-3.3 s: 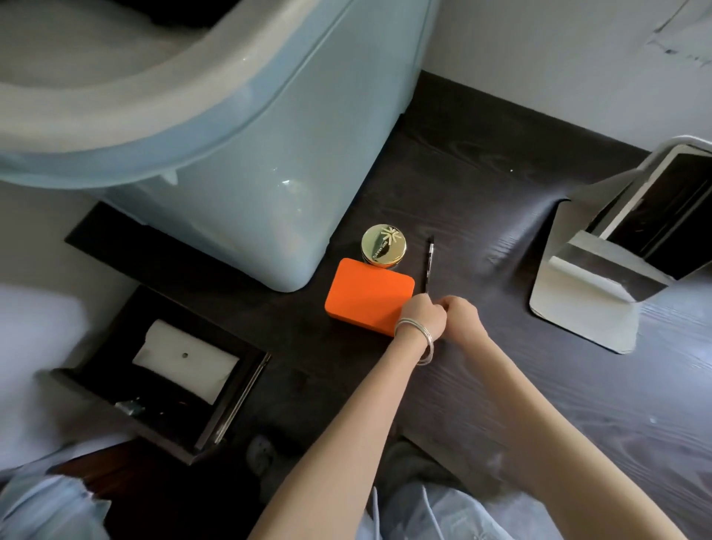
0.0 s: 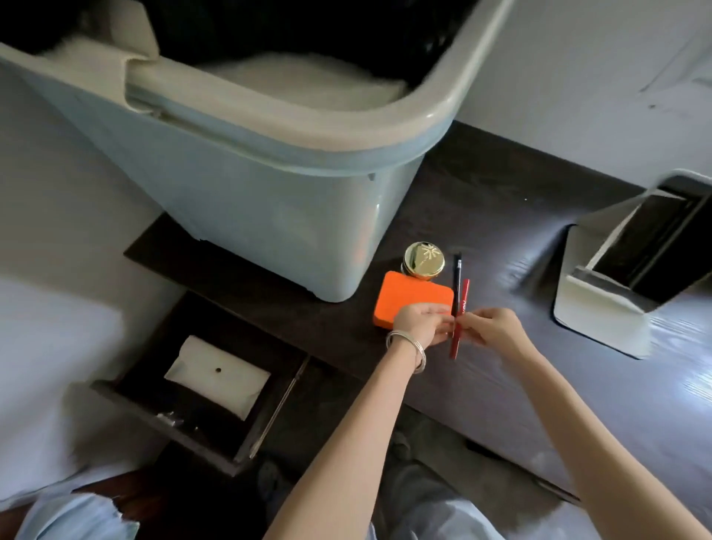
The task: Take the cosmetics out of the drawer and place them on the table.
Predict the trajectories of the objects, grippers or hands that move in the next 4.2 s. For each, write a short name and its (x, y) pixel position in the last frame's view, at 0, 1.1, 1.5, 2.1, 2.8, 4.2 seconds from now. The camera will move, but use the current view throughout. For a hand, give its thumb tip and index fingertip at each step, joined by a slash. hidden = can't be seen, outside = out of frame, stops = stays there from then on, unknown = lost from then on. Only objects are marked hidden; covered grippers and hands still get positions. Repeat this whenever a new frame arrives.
white snap pouch: (217, 376) (217, 376) (217, 376) (215, 379) (184, 377) (439, 303)
red cosmetic pencil: (459, 318) (489, 327) stops
left hand: (442, 322)/(449, 314) (318, 335)/(330, 322) (213, 392)/(215, 383) (216, 389)/(212, 391) (182, 381)/(182, 379) (451, 294)/(428, 293)
right hand: (456, 317)/(450, 327) (327, 321)/(326, 320) (222, 372)/(230, 357) (231, 380)/(240, 370) (197, 371)/(205, 367) (464, 314)/(473, 322)

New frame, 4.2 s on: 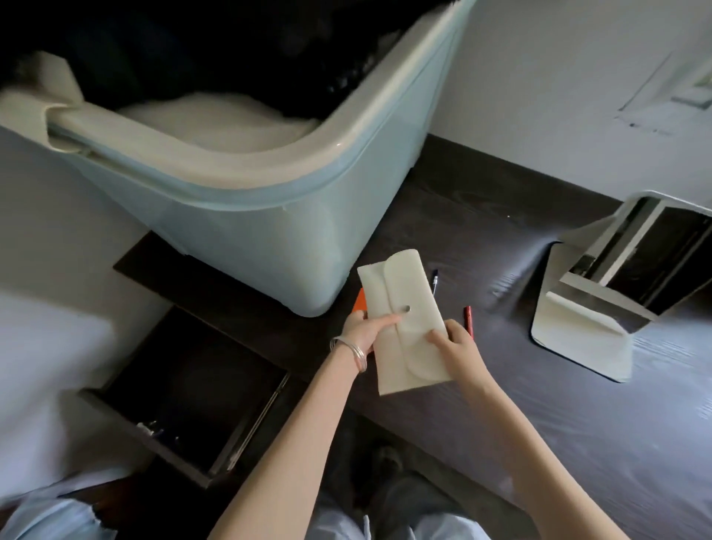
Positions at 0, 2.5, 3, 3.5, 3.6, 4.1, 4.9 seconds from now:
white snap pouch: (404, 321) (401, 305) (401, 305) (401, 305) (401, 305) (401, 305) (403, 294)
dark wooden drawer: (187, 395) (185, 345) (195, 327) (168, 331) (168, 331) (168, 331) hidden
left hand: (412, 313)/(394, 310) (201, 344)/(225, 360) (213, 320)/(241, 333) (216, 327)/(232, 336) (228, 324)/(244, 324) (376, 341)/(390, 343) (377, 293)/(384, 284)
right hand: (428, 332)/(435, 341) (213, 384)/(208, 386) (232, 348)/(219, 355) (193, 363)/(182, 360) (205, 357)/(196, 347) (358, 351)/(349, 333) (422, 322)/(423, 320)

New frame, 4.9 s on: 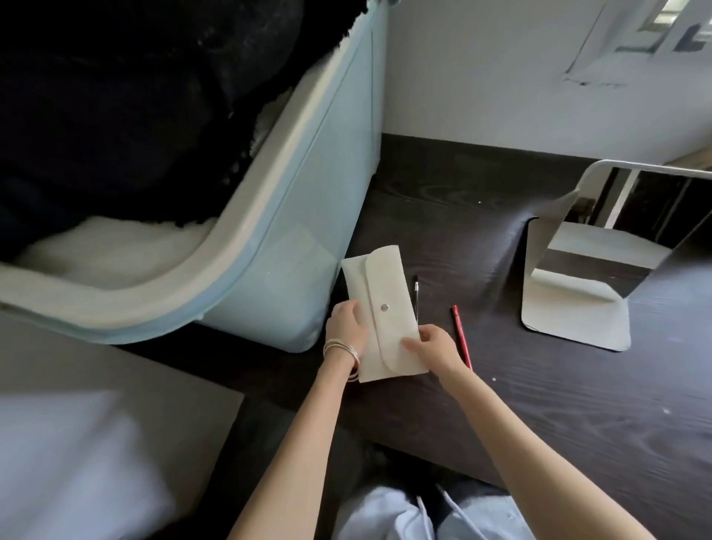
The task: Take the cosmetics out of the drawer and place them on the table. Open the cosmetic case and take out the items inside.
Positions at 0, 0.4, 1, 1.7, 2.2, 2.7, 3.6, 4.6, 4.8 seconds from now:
orange tin box: (365, 344) (365, 344) (365, 344) (429, 333) (532, 345) (652, 389) (669, 392) (655, 384) (659, 383)
orange tin lid: (364, 338) (364, 338) (364, 338) (422, 330) (513, 339) (619, 382) (621, 387) (592, 381) (592, 381)
white snap pouch: (383, 313) (448, 295) (433, 318) (443, 316) stops
left hand: (355, 320)/(362, 308) (393, 356)/(386, 290) (370, 361)/(404, 307) (448, 333)/(420, 271) (546, 320)/(528, 316) (687, 386)/(617, 363) (661, 386)/(615, 365) (634, 394)/(558, 336) (631, 392)/(555, 335)
right hand: (407, 338)/(409, 334) (480, 321)/(478, 316) (445, 335)/(452, 312) (489, 334)/(487, 322) (560, 331)/(514, 328) (652, 363)/(628, 365) (644, 359)/(611, 361) (642, 353)/(633, 379) (644, 353)/(626, 372)

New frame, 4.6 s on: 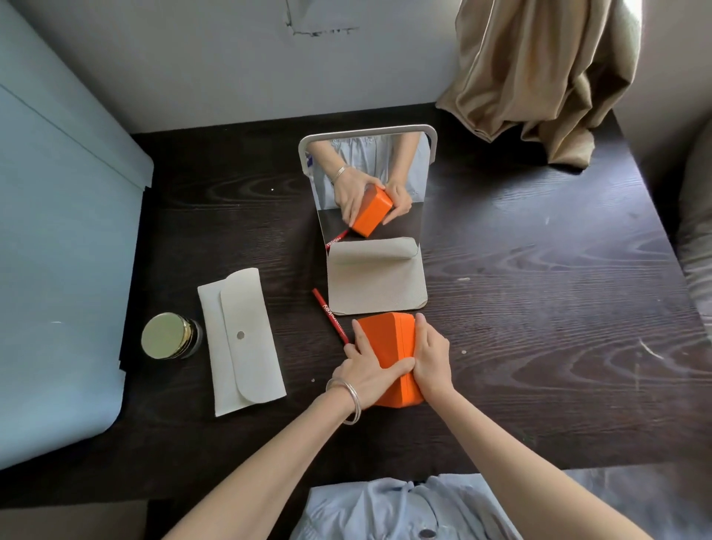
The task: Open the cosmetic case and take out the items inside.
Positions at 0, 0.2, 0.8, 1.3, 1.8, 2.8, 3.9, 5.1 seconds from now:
orange tin box: (400, 361) (401, 360) (410, 377) (395, 373) (389, 357) stops
orange tin lid: (384, 356) (383, 357) (384, 372) (349, 360) (335, 365) (326, 364) stops
black cosmetic tube: hidden hidden hidden (396, 342) (396, 342) (383, 322) (372, 311) (370, 316)
gold lipstick tube: hidden hidden hidden (392, 382) (392, 382) (392, 382) (452, 288) (448, 290)
left hand: (415, 358)/(355, 317) (413, 357)/(353, 317) (412, 372)/(358, 329) (363, 350)/(366, 350) (322, 349)/(308, 330) (387, 333)/(381, 318) (378, 322)/(375, 306) (377, 327)/(373, 312)
right hand: (420, 313)/(412, 343) (421, 313)/(408, 338) (438, 334)/(425, 353) (420, 334)/(421, 330) (426, 349)/(426, 330) (385, 350)/(396, 328) (441, 281)/(445, 281) (444, 295)/(450, 287)

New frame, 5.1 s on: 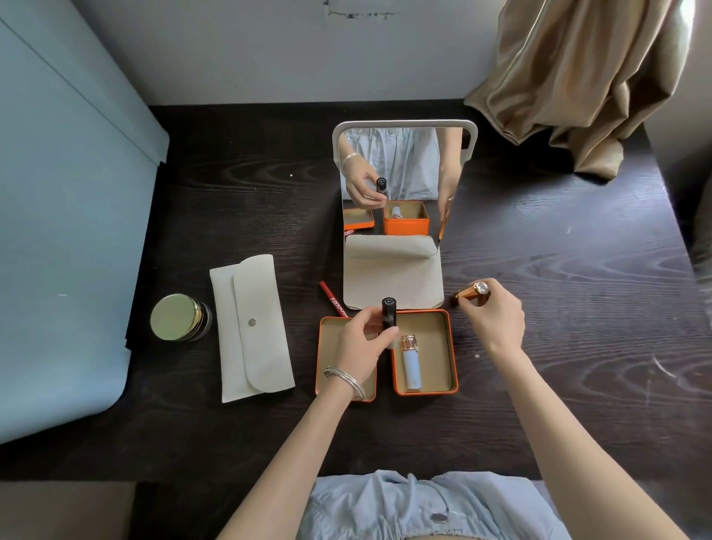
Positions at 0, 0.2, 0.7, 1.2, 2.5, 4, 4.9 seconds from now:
orange tin box: (424, 352) (424, 352) (424, 352) (424, 352) (424, 352) (424, 352) (394, 380)
orange tin lid: (345, 359) (345, 359) (345, 359) (345, 359) (349, 360) (426, 361) (393, 374)
black cosmetic tube: (388, 314) (356, 305) (295, 306) stops
pale blue lip gloss tube: (412, 362) (412, 362) (412, 362) (402, 348) (475, 342) (472, 336) (472, 336)
left hand: (395, 326)/(392, 310) (365, 312)/(358, 297) (308, 306)/(296, 299) (293, 328)/(289, 314) (334, 352)/(319, 343) (397, 361)/(388, 345) (369, 342)/(357, 352)
right hand: (464, 297)/(470, 291) (456, 299)/(466, 295) (445, 320)/(456, 327) (396, 342)/(403, 333) (458, 340)/(460, 333) (442, 347)/(439, 341) (418, 365)/(425, 352)

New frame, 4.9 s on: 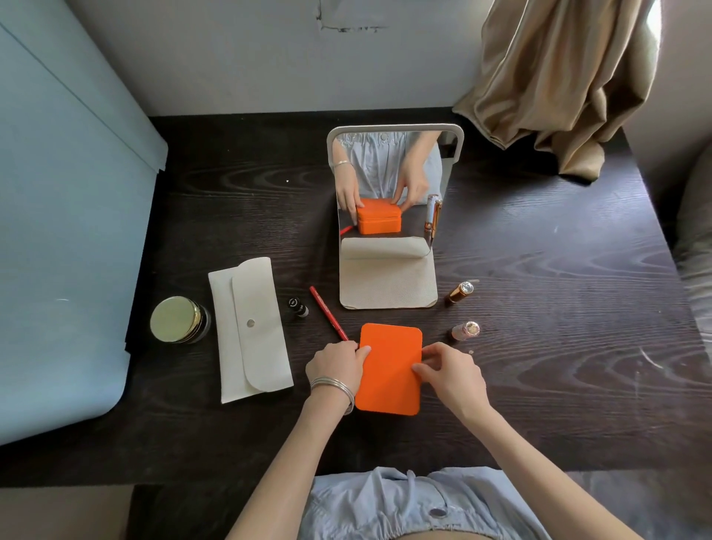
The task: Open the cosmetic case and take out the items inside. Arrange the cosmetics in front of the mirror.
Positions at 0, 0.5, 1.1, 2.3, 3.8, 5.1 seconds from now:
orange tin box: (389, 369) (389, 369) (389, 356) (484, 190) (432, 115) (432, 115)
orange tin lid: (389, 369) (389, 369) (390, 359) (482, 183) (433, 109) (433, 109)
left hand: (365, 339)/(354, 351) (374, 373)/(360, 352) (392, 350)/(362, 336) (487, 208)/(470, 205) (479, 136)/(457, 134) (264, 338)/(273, 328)
right hand: (414, 360)/(421, 348) (408, 384)/(416, 359) (413, 356)/(413, 323) (501, 205)/(504, 198) (466, 137)/(451, 141) (311, 325)/(305, 296)

